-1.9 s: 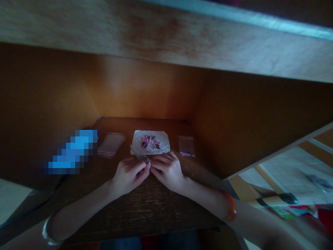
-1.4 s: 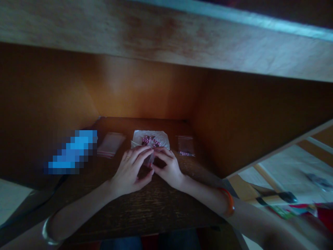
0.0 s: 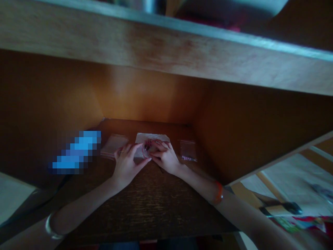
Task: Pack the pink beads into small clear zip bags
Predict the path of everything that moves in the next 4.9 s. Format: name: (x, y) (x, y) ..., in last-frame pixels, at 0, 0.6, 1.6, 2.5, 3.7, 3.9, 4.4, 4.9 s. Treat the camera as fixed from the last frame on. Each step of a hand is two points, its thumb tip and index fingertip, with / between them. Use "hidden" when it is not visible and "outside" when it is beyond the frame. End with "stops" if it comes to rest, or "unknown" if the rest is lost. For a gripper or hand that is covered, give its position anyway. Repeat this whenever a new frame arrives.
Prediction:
left hand: (148, 157)/(143, 146) (150, 160)/(147, 148) (150, 161)/(148, 149) (149, 158)/(147, 147) (150, 158)/(148, 145) (150, 158)/(146, 143) (148, 155)/(146, 144) (152, 162)/(151, 148)
right hand: (151, 157)/(148, 156) (154, 154)/(150, 149) (150, 158)/(148, 156) (156, 153)/(154, 153) (156, 152)/(154, 152) (156, 152)/(154, 150) (159, 148)/(157, 145) (158, 152)/(154, 148)

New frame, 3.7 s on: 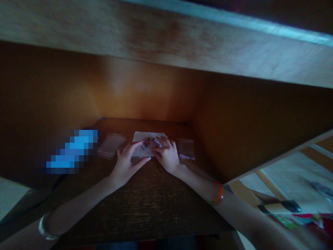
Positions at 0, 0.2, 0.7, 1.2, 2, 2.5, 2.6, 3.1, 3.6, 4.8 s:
left hand: (147, 157)/(144, 144) (146, 157)/(143, 142) (144, 154)/(142, 142) (148, 161)/(148, 146) (144, 155)/(143, 143) (147, 160)/(146, 146) (148, 162)/(147, 147) (147, 158)/(145, 146) (140, 150)/(137, 140) (140, 150)/(137, 141)
right hand: (154, 151)/(152, 151) (154, 151)/(152, 149) (156, 146)/(154, 144) (155, 151)/(151, 147) (155, 152)/(152, 150) (157, 147)/(155, 145) (157, 148)/(155, 145) (156, 147)/(151, 138) (154, 149)/(154, 141) (153, 152)/(151, 148)

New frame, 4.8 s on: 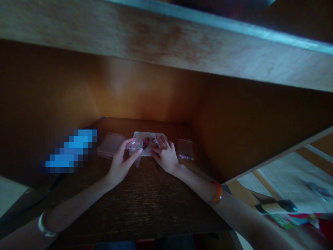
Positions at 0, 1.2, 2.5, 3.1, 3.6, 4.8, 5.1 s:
left hand: (139, 150)/(137, 140) (143, 154)/(141, 143) (142, 154)/(140, 142) (140, 150)/(137, 141) (143, 154)/(140, 142) (145, 157)/(141, 143) (147, 158)/(141, 143)
right hand: (152, 152)/(150, 148) (152, 150)/(151, 149) (155, 150)/(153, 143) (156, 151)/(158, 149) (156, 152)/(159, 150) (152, 153)/(151, 152) (153, 150)/(151, 150)

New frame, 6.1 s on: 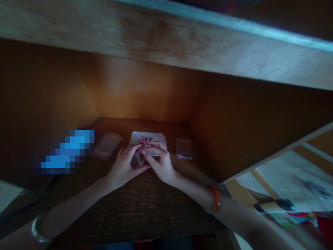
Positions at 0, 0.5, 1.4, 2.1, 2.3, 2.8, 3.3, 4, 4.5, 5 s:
left hand: (148, 164)/(144, 147) (144, 158)/(139, 142) (136, 147)/(136, 148) (134, 147)/(134, 148) (137, 149)/(137, 148) (138, 149)/(139, 148) (137, 148)/(138, 149) (139, 152)/(141, 151) stops
right hand: (146, 152)/(142, 150) (144, 155)/(141, 153) (150, 146)/(150, 147) (150, 147)/(149, 148) (148, 149)/(148, 149) (140, 162)/(141, 157) (147, 149)/(146, 149) (147, 151)/(145, 152) (146, 153)/(143, 153) (146, 153)/(143, 153)

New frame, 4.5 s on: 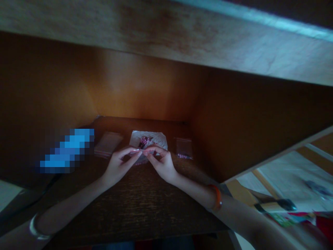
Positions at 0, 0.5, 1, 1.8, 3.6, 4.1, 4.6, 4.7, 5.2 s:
small clear zip bag: (141, 157) (141, 157) (142, 157) (137, 155) (185, 153) stops
small clear zip bag: (108, 142) (108, 142) (108, 142) (108, 142) (108, 142) (108, 142) (106, 139) (106, 138) (130, 146)
left hand: (141, 154)/(142, 153) (140, 154)/(143, 152) (140, 154)/(144, 153) (132, 143)/(133, 144) (185, 168)/(184, 148) (135, 138)/(138, 133) unknown
right hand: (146, 153)/(144, 153) (146, 153)/(143, 152) (146, 153)/(143, 152) (141, 159)/(138, 156) (191, 158)/(191, 145) (169, 160)/(168, 143) (142, 158)/(136, 148) (144, 157)/(137, 149) (137, 159)/(135, 153)

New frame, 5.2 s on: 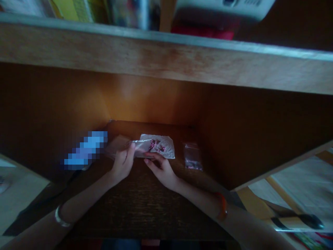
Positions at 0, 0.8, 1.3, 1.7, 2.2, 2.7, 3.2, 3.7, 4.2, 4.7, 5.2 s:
small clear zip bag: (139, 148) (148, 151) (151, 156) (153, 152) (152, 151) (153, 153) (152, 157) (151, 159) (150, 158) (145, 158) (144, 156)
left hand: (133, 144)/(144, 151) (145, 153)/(148, 146) (150, 161)/(154, 160) (148, 159)/(148, 164) (145, 157)/(144, 161) (149, 160)/(148, 164) (149, 166)/(157, 147) (150, 165)/(155, 148) (150, 163)/(152, 147) (149, 162)/(150, 148) (148, 159)/(148, 147)
right hand: (146, 161)/(144, 155) (149, 158)/(151, 164) (154, 155)/(156, 163) (152, 158)/(151, 160) (153, 159)/(154, 159) (152, 159)/(148, 155) (152, 161)/(148, 152) (151, 161)/(149, 152) (152, 161)/(149, 152) (148, 162)/(146, 159) (151, 159)/(147, 155)

